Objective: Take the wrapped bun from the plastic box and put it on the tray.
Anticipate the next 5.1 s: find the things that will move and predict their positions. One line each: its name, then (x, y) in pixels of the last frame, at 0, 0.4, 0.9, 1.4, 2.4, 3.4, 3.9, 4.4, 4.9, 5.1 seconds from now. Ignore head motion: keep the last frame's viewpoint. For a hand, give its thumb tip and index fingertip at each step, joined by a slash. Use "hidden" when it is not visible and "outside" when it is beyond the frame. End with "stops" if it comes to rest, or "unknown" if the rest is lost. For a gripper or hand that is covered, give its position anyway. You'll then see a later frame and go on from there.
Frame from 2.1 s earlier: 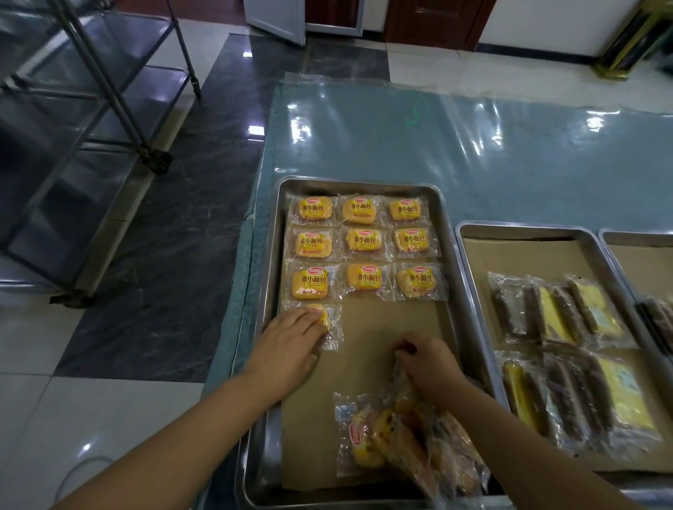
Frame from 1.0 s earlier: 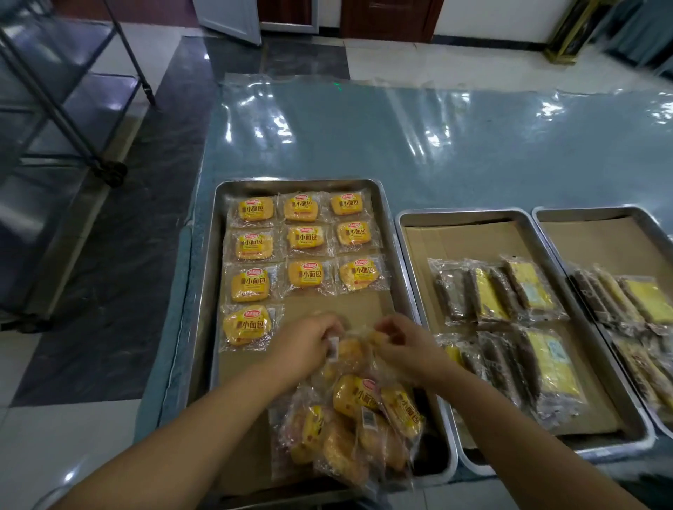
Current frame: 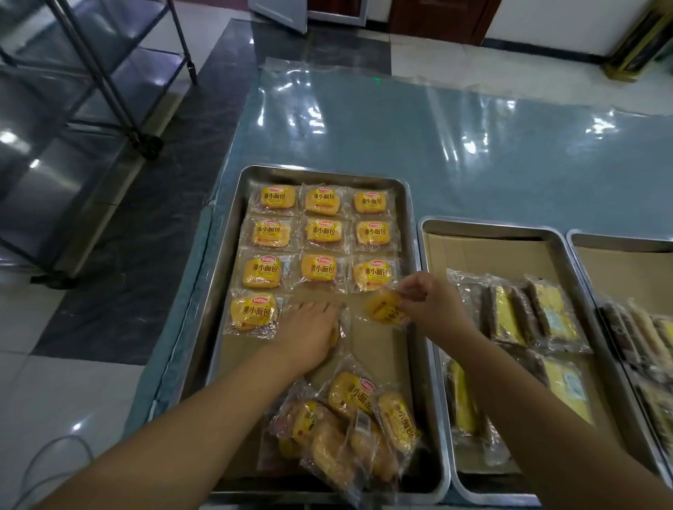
wrapped yellow bun: (328, 330) (324, 321) (323, 327) (326, 314) stops
wrapped yellow bun: (386, 306) (405, 293) (370, 326) (376, 317) (383, 322) stops
wrapped yellow bun: (351, 394) (351, 394) (351, 394) (351, 394) (347, 396) (241, 359) (241, 363) (245, 370) stops
wrapped yellow bun: (304, 421) (304, 421) (304, 421) (304, 421) (304, 421) (304, 421) (304, 421) (306, 421) (308, 363) (323, 364)
wrapped yellow bun: (372, 450) (372, 450) (372, 450) (372, 450) (372, 450) (372, 450) (372, 450) (370, 446) (379, 465) (382, 465)
left hand: (323, 331)/(342, 294) (320, 307)/(312, 302) (309, 347)/(324, 317) (324, 322)/(329, 292) (345, 371)/(340, 369) (235, 383)/(254, 347) (252, 390)/(283, 357) (310, 388)/(309, 366) (283, 335)/(279, 332) (297, 347)/(294, 327)
right hand: (388, 297)/(394, 291) (412, 281)/(411, 288) (365, 339)/(361, 309) (371, 343)/(364, 309) (369, 357)/(365, 346) (289, 361)/(286, 335) (340, 368)/(334, 357) (358, 415)/(353, 396) (358, 432)/(354, 416) (360, 432)/(353, 416)

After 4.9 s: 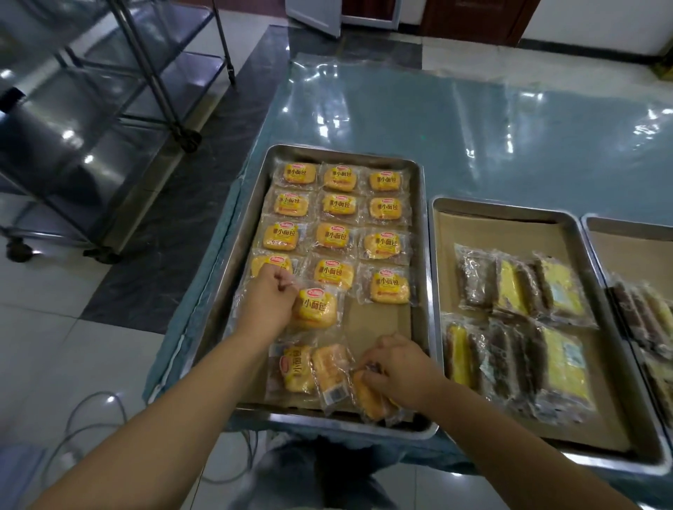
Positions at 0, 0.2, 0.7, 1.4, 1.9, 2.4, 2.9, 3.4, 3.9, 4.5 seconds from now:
wrapped yellow bun: (314, 307) (329, 314) stops
wrapped yellow bun: (298, 368) (298, 368) (296, 369) (294, 370) (272, 367) (249, 362) hidden hidden hidden hidden
wrapped yellow bun: (331, 371) (331, 371) (331, 371) (331, 371) (325, 377) (332, 377) (304, 346) (308, 362) (294, 377) (310, 375)
left hand: (294, 282)/(291, 277) (307, 295)/(305, 279) (340, 335)/(350, 311) (284, 347)/(271, 343) (265, 363)/(261, 347) (245, 339)/(255, 309) (280, 340)/(279, 299) (280, 341)/(278, 300) (272, 336)/(276, 303) (276, 340)/(276, 300)
right hand: (356, 370)/(354, 360) (357, 369)/(353, 359) (358, 347)/(354, 333) (337, 349)/(324, 337) (327, 362)/(319, 340) (337, 362)/(329, 351) (333, 352)/(332, 346) (335, 370)/(331, 369) (314, 352)/(307, 328) (310, 385)/(312, 348)

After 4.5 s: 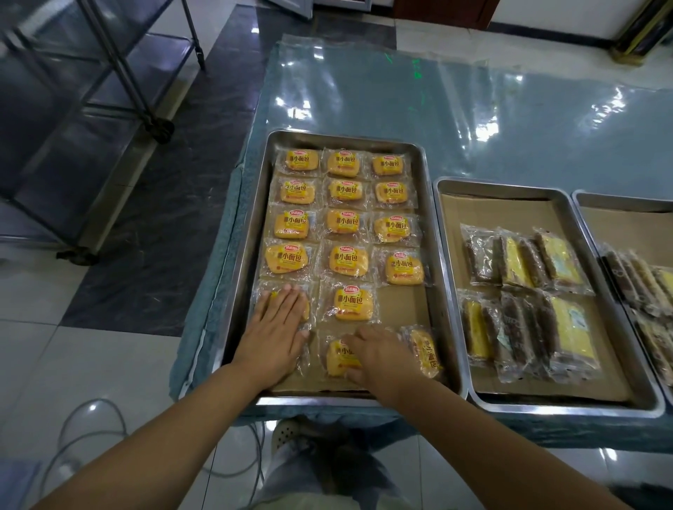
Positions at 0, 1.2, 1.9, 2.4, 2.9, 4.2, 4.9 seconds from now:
wrapped yellow bun: (423, 352) (419, 311) (402, 308) (390, 307) (400, 300) (405, 303) (405, 303)
wrapped yellow bun: (343, 358) hidden (368, 350) stops
wrapped yellow bun: (403, 365) (403, 365) (351, 310) hidden hidden (407, 348) (408, 366)
left hand: (308, 326)/(302, 287) (393, 355)/(393, 333) (335, 282)/(353, 279) (365, 311)/(360, 291) (363, 309)/(359, 288) (374, 327)/(378, 311) (393, 377)/(400, 321)
right hand: (343, 367)/(340, 332) (442, 302)/(429, 292) (418, 291)/(411, 285) (390, 333)/(393, 290) (413, 329)/(400, 305) (418, 378)/(409, 349) (407, 352)/(398, 331)

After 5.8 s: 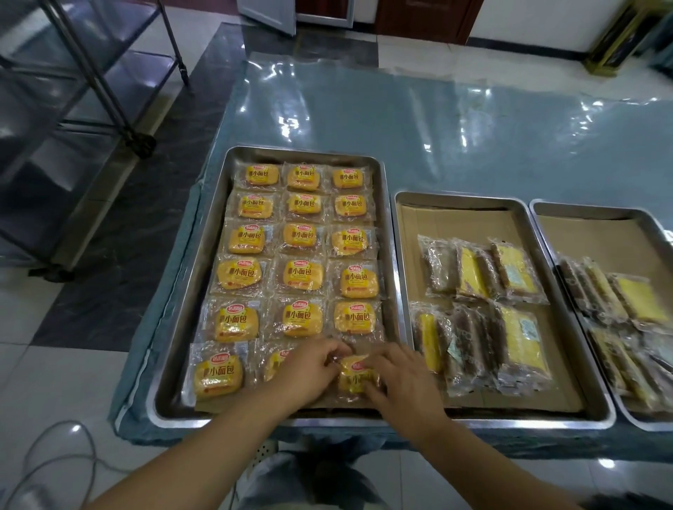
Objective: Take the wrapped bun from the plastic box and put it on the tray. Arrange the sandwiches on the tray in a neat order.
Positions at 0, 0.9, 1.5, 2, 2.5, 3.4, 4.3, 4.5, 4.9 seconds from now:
wrapped yellow sandwich: (515, 268) (515, 268) (515, 268) (515, 268) (515, 268) (515, 268) (515, 268) (511, 263) (522, 253)
left hand: (342, 363)/(355, 349) (322, 360)/(316, 312) (311, 347)/(299, 301) (276, 336)/(251, 299) (306, 357)/(283, 307) (323, 300)/(320, 267) (454, 271)/(446, 252) (473, 267)/(456, 253) (490, 266)/(481, 251)
right hand: (363, 388)/(360, 367) (341, 373)/(335, 345) (342, 321)/(342, 293) (341, 314)/(340, 285) (349, 377)/(348, 357) (344, 301)/(348, 271) (496, 270)/(495, 256) (502, 277)/(527, 264) (536, 265)/(539, 242)

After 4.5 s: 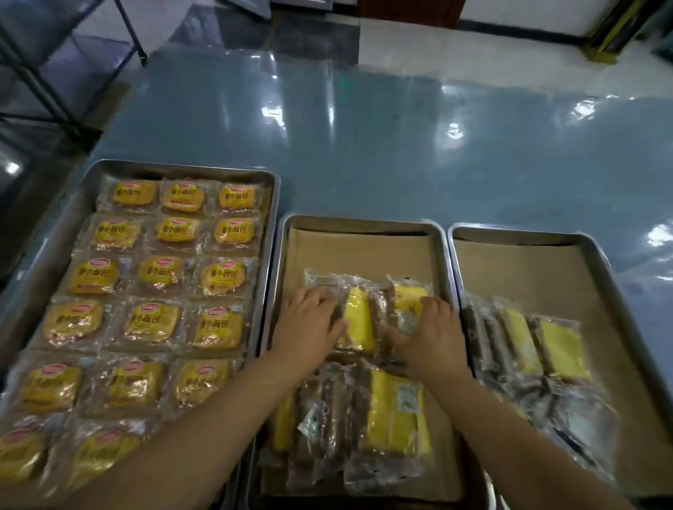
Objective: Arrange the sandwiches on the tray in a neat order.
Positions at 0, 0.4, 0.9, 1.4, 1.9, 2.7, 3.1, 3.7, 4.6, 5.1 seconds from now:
wrapped yellow sandwich: (357, 319) (368, 316) (344, 258) (359, 250) (356, 256) stops
wrapped yellow sandwich: (411, 305) (424, 293) (422, 255) (405, 256) stops
wrapped brown sandwich: (383, 320) (383, 320) (383, 320) (383, 320) (383, 324) (485, 265) (475, 258) (483, 268) stops
wrapped brown sandwich: (324, 294) (324, 294) (324, 294) (324, 294) (324, 294) (324, 294) (324, 294) (324, 319) (504, 258) (536, 268)
left hand: (346, 317)/(337, 296) (371, 315)/(362, 296) (333, 261)/(317, 234) (344, 250)/(333, 221) (355, 267)/(347, 241) (407, 284)/(409, 246) (386, 292)/(363, 233) (320, 317)/(314, 278) (425, 280)/(424, 253) (508, 307)/(492, 281)
right hand: (383, 330)/(421, 311) (424, 316)/(434, 285) (449, 257)/(445, 244) (424, 271)/(425, 270) (405, 310)/(412, 298) (517, 261)/(514, 258) (481, 263)/(490, 240) (364, 294)/(352, 264) (517, 279)/(524, 265) (565, 287)/(566, 257)

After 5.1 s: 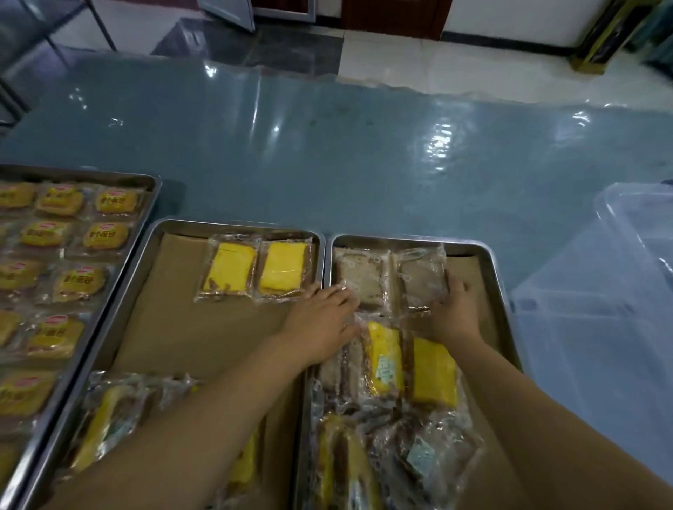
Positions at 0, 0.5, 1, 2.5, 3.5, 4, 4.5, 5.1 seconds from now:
wrapped yellow sandwich: (384, 359) (384, 359) (371, 362) (169, 258) (167, 267) stops
wrapped yellow sandwich: (433, 371) (433, 371) (421, 380) (253, 335) stops
wrapped yellow sandwich: (244, 454) (244, 454) (244, 454) (244, 454) (217, 372) (194, 323) (201, 338) (184, 347)
left hand: (362, 321)/(360, 292) (369, 332)/(362, 302) (353, 323)/(356, 329) (192, 297)/(185, 254) (176, 357)/(179, 378) (152, 325)/(163, 308) (183, 358)/(179, 332) (169, 411)/(155, 421)
right hand: (441, 300)/(447, 268) (441, 317)/(456, 302) (440, 353)/(442, 357) (246, 356)/(246, 321) (207, 344)/(210, 342) (184, 355)/(175, 355) (176, 393)/(184, 378) (223, 412)/(213, 405)

